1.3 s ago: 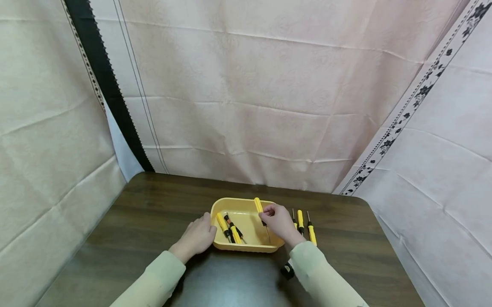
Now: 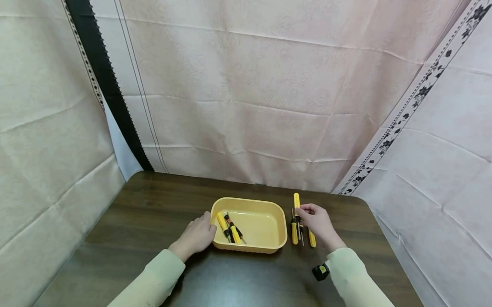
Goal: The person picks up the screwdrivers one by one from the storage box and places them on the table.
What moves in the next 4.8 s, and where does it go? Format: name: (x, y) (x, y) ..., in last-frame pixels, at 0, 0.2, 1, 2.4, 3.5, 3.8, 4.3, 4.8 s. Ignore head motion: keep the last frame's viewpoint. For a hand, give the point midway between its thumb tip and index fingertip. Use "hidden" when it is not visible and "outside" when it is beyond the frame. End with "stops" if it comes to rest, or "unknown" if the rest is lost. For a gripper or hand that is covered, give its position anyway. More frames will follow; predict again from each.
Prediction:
yellow-handled screwdriver: (298, 213) (301, 215) (318, 224) (321, 235) (319, 230) stops
right hand: (295, 209) (298, 211) (316, 218) (318, 232) (318, 227) stops

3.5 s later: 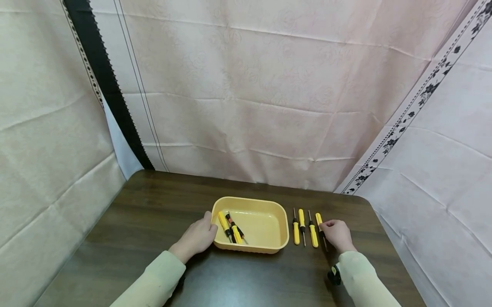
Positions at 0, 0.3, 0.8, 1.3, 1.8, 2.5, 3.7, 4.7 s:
right hand: (320, 227) (324, 227) (322, 231) (320, 228) (310, 212) (294, 213) (266, 211) (239, 229)

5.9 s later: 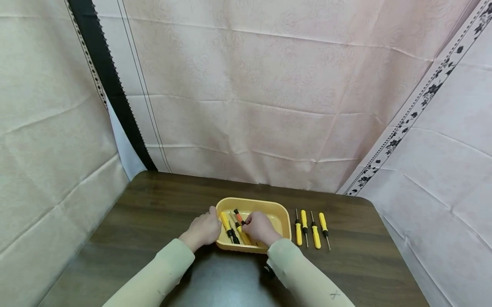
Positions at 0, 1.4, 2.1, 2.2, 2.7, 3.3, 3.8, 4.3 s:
orange and black screwdriver: (243, 223) (285, 207) (310, 211) (311, 214) (325, 219) (335, 228) stops
right hand: (245, 229) (283, 208) (308, 213) (310, 214) (323, 218) (333, 229) stops

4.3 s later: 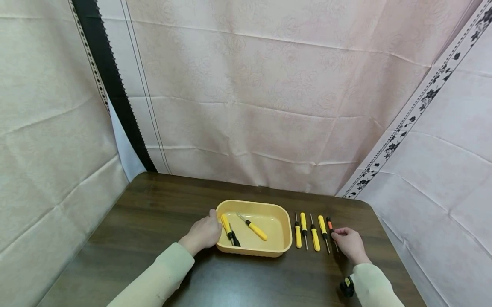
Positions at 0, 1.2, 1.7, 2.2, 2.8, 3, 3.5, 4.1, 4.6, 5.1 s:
right hand: (332, 234) (328, 224) (311, 214) (285, 212) (264, 218) (261, 220) (257, 226) (256, 233) stops

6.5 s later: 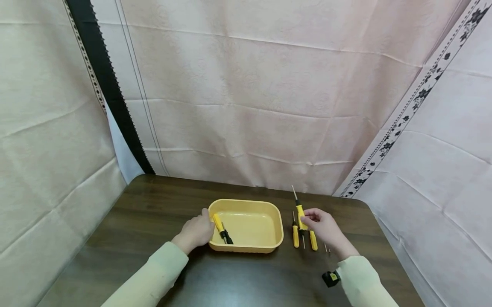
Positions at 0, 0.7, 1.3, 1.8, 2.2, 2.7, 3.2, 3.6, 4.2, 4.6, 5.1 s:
yellow-handled screwdriver: (299, 209) (333, 223) (334, 230) (335, 234) stops
right hand: (299, 216) (332, 229) (335, 236) (335, 242) (335, 244) (336, 244) (337, 243) (338, 243) (339, 229) (319, 217) (301, 211)

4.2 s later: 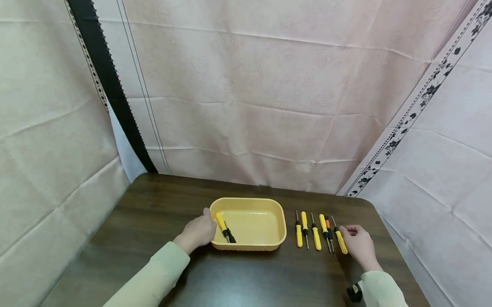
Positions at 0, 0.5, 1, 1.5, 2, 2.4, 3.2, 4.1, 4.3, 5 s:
small black screwdriver: (230, 235) (230, 235) (230, 235) (230, 235) (230, 235) (230, 235) (230, 235) (231, 234) (239, 232) (247, 232)
right hand: (343, 229) (323, 216) (304, 210) (285, 208) (256, 220) (245, 228) (233, 235) (234, 239) (241, 237) (248, 236)

